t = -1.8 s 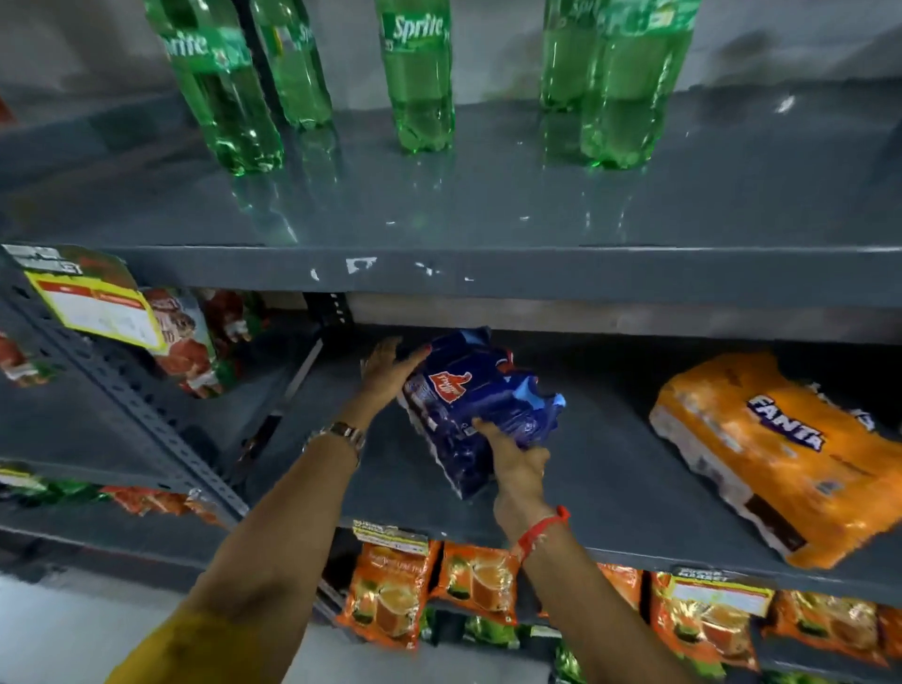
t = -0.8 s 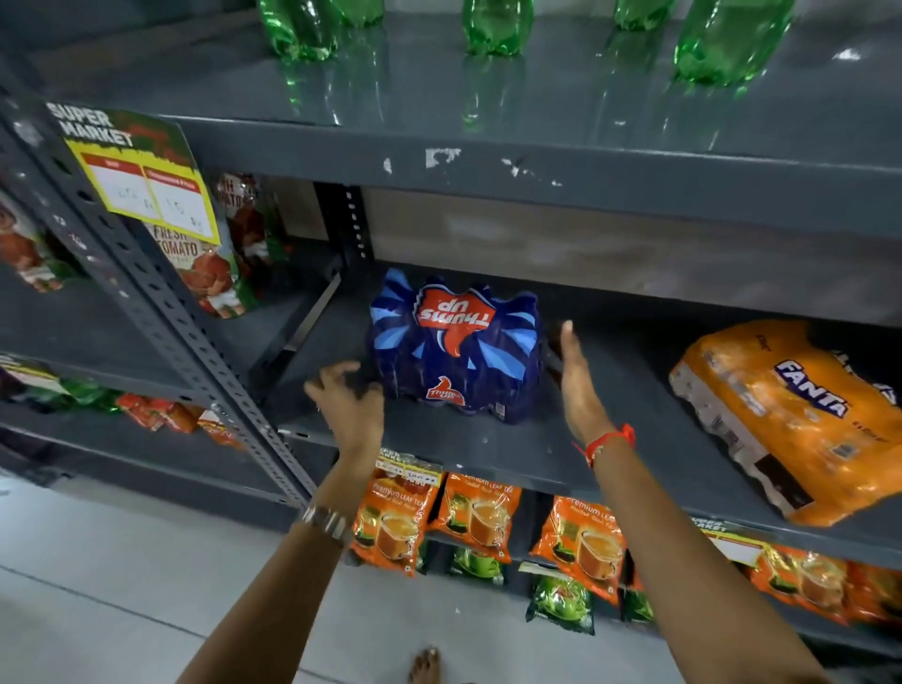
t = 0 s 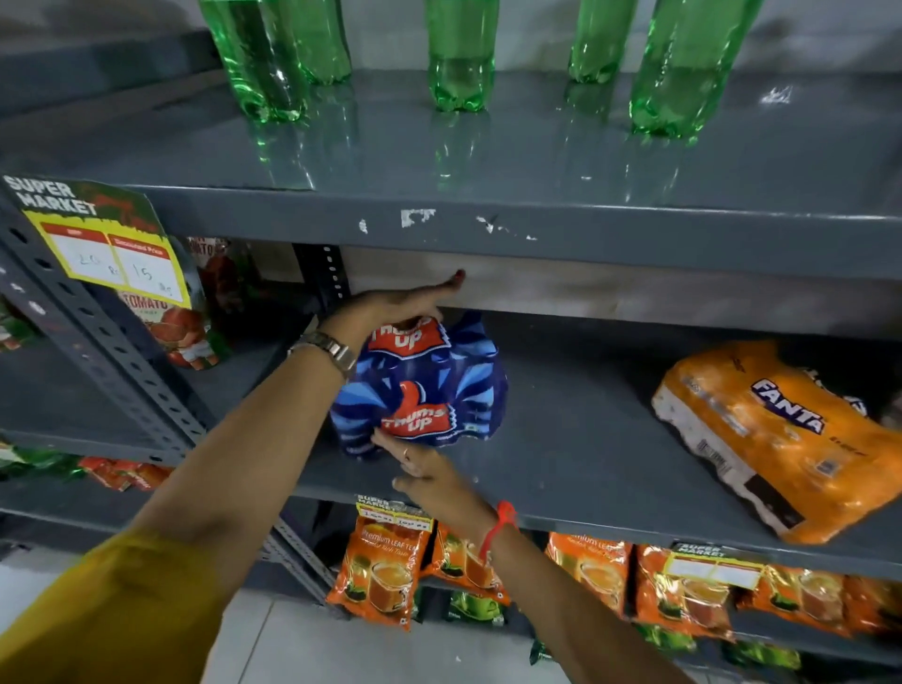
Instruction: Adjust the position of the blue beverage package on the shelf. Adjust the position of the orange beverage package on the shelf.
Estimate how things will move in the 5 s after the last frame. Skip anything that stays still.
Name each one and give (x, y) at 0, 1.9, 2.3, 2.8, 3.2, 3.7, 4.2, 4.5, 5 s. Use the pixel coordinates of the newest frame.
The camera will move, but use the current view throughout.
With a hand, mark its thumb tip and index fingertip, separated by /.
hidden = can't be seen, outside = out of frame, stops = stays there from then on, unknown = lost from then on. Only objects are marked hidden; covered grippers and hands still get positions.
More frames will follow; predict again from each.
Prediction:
blue Thums Up bottle pack: (421, 384) (435, 418) stops
orange Fanta bottle pack: (782, 436) (784, 432) (764, 402) (762, 415) (788, 428) (766, 437) (747, 429) (760, 451) (775, 457)
left hand: (470, 276)/(444, 334) (708, 377)/(660, 358) (695, 435)/(675, 396) (710, 448)/(673, 452) (734, 342)/(713, 388) (901, 323)/(767, 359) (672, 400)/(637, 396) (692, 436)/(657, 435) (752, 429)/(676, 396)
right hand: (395, 482)/(376, 433) (829, 479)/(844, 492) (837, 476)/(877, 415) outside/(852, 385) (871, 515)/(865, 493) (705, 519)/(687, 453) (832, 467)/(841, 432) (859, 473)/(860, 436) outside

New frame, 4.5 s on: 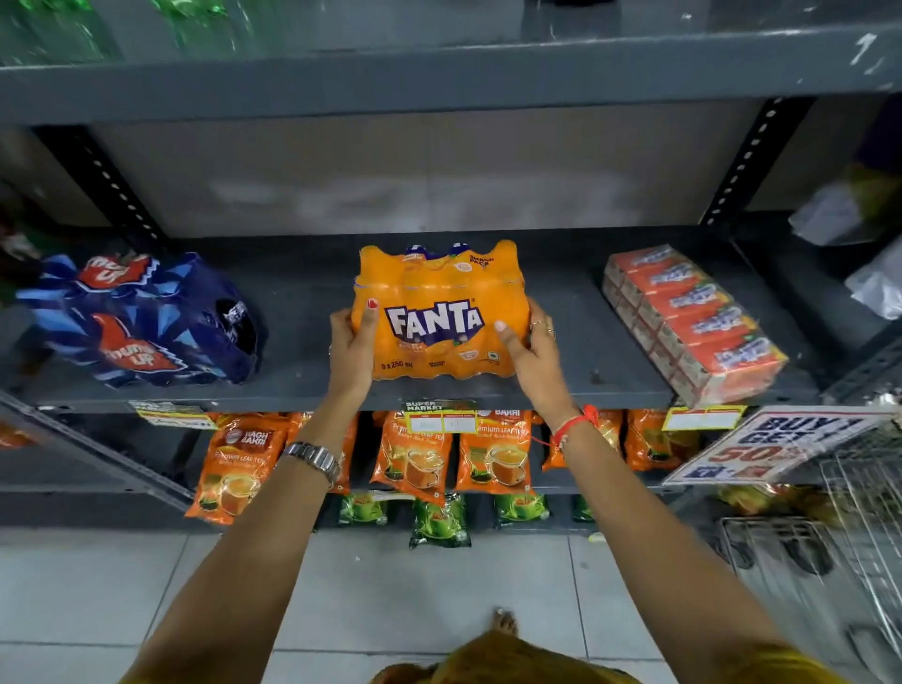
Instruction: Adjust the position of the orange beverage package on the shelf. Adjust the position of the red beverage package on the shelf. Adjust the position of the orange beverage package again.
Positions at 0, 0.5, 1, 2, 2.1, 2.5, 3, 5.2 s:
red juice carton pack: (691, 326) (691, 326) (687, 316) (632, 317) (634, 315) (683, 310) (711, 323) (699, 337)
left hand: (375, 307)/(365, 312) (382, 286)/(345, 271) (625, 267)/(597, 244) (586, 350)/(554, 336) (600, 340)/(574, 347) (670, 254)/(642, 280) (741, 256)/(687, 257) (360, 340)/(361, 343)
right hand: (500, 318)/(523, 293) (560, 312)/(599, 298) (724, 354)/(762, 376) (713, 301)/(732, 284) (720, 294)/(717, 287) (730, 341)/(740, 355) (676, 363)/(684, 343) (525, 335)/(514, 328)

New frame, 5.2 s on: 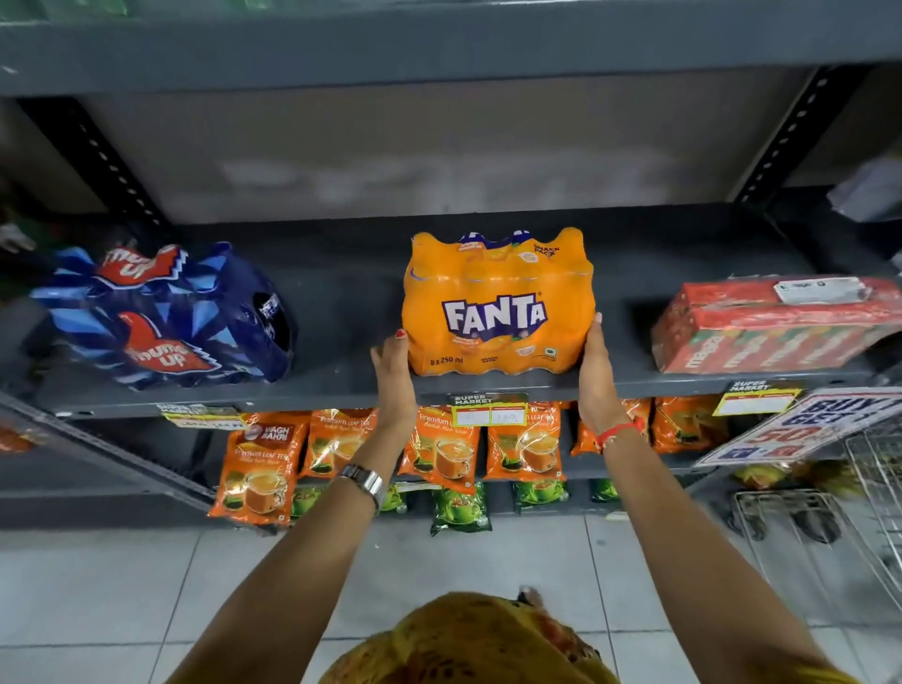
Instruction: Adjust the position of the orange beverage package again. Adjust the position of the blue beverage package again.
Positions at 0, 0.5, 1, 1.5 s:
blue Thums Up bottle pack: (171, 317) (171, 317) (171, 317) (274, 315)
left hand: (411, 333)/(411, 337) (406, 340)/(412, 342) (219, 385)/(229, 376) (83, 328)/(109, 333)
right hand: (588, 324)/(569, 316) (593, 328)/(566, 319) (430, 394)/(430, 384) (236, 327)/(253, 325)

